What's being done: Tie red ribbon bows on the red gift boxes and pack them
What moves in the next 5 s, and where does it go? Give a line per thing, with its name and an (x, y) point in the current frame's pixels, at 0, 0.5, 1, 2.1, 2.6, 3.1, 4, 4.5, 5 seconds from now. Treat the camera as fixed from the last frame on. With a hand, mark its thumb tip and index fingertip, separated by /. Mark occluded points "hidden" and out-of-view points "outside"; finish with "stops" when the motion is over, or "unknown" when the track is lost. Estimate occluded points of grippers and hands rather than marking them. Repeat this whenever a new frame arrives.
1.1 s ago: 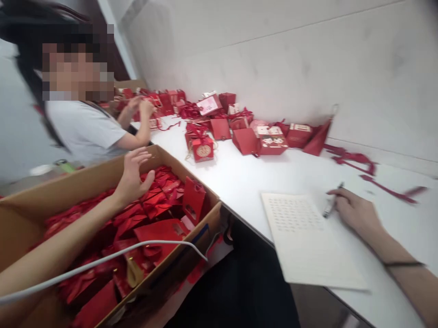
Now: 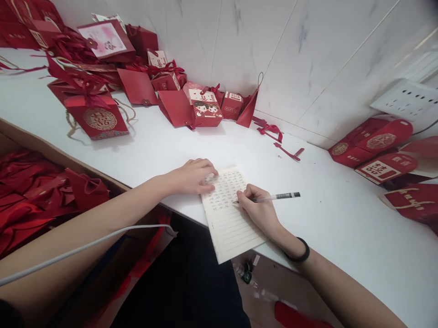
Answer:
red gift box with gold emblem, rope handle and bow: (100, 117) (100, 117) (100, 117) (91, 116) (129, 124) (157, 130) (216, 150) (219, 144) (216, 151)
black and clear pen: (268, 198) (262, 195) (264, 196) (282, 189) (271, 196) stops
left hand: (213, 187)/(217, 178) (214, 188)/(217, 178) (213, 188)/(218, 178) (122, 108)/(87, 82) unknown
right hand: (239, 191)/(252, 203) (239, 194)/(251, 204) (239, 195)/(252, 204) (261, 174)/(256, 166) (261, 174)/(256, 160) (259, 173)/(255, 164) (236, 141)/(233, 150) (231, 154)/(240, 148) (247, 141)/(242, 145)

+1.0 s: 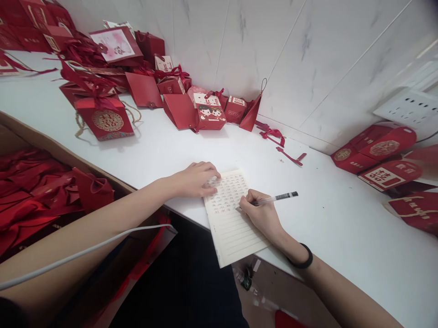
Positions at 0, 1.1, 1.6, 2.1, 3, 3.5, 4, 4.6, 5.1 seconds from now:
red gift box with gold emblem, rope handle and bow: (106, 118) (100, 117) (135, 126) (161, 133) (219, 153) (223, 147) (219, 154) (219, 156) (216, 158)
black and clear pen: (268, 200) (312, 199) (299, 204) stops
left hand: (215, 191)/(220, 181) (130, 111)/(98, 86) unknown
right hand: (242, 199)/(254, 208) (263, 179)/(258, 170) (263, 178)/(259, 164) (261, 178)/(257, 168) (240, 145)/(236, 154) (234, 158)/(244, 152) (251, 146)/(246, 149) (241, 152)/(242, 162) (240, 152)/(239, 163)

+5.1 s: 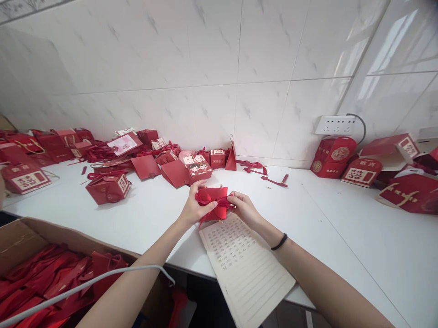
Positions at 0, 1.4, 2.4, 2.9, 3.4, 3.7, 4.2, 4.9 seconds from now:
left hand: (217, 202)/(208, 183) (210, 197)/(210, 196) (209, 197)/(210, 198) (208, 195)/(208, 196) (211, 199)/(212, 199) stops
right hand: (227, 196)/(230, 204) (223, 203)/(225, 207) (239, 206)/(245, 211) (224, 235)/(227, 247) (203, 214)/(209, 229) (202, 218)/(205, 233) (196, 228)/(199, 241) (229, 196)/(233, 200)

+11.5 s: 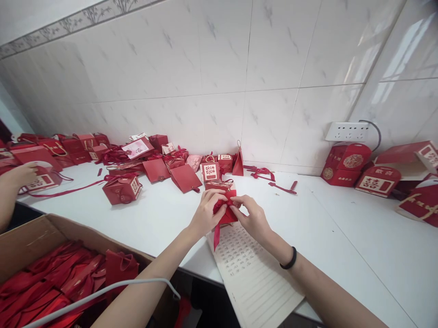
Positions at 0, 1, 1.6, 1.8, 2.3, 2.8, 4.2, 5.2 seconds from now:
left hand: (223, 203)/(227, 203) (223, 203)/(227, 204) (225, 204)/(228, 204) (225, 205)/(228, 205) (224, 204)/(227, 206) (225, 205)/(228, 207) (219, 203)/(216, 204) (219, 205)/(214, 202)
right hand: (234, 206)/(230, 203) (231, 204)/(231, 209) (231, 205)/(231, 209) (233, 203)/(233, 207) (231, 205)/(232, 210) (232, 204)/(235, 210) (238, 197)/(240, 206) (238, 197)/(240, 206)

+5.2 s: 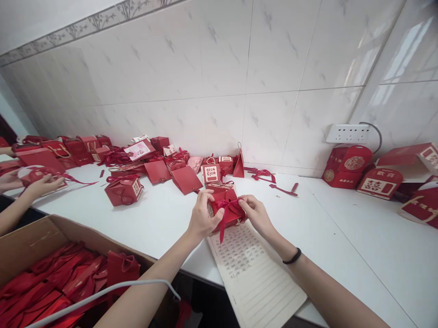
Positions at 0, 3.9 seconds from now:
red gift box with gold emblem, rope handle and bow: (227, 208) outside

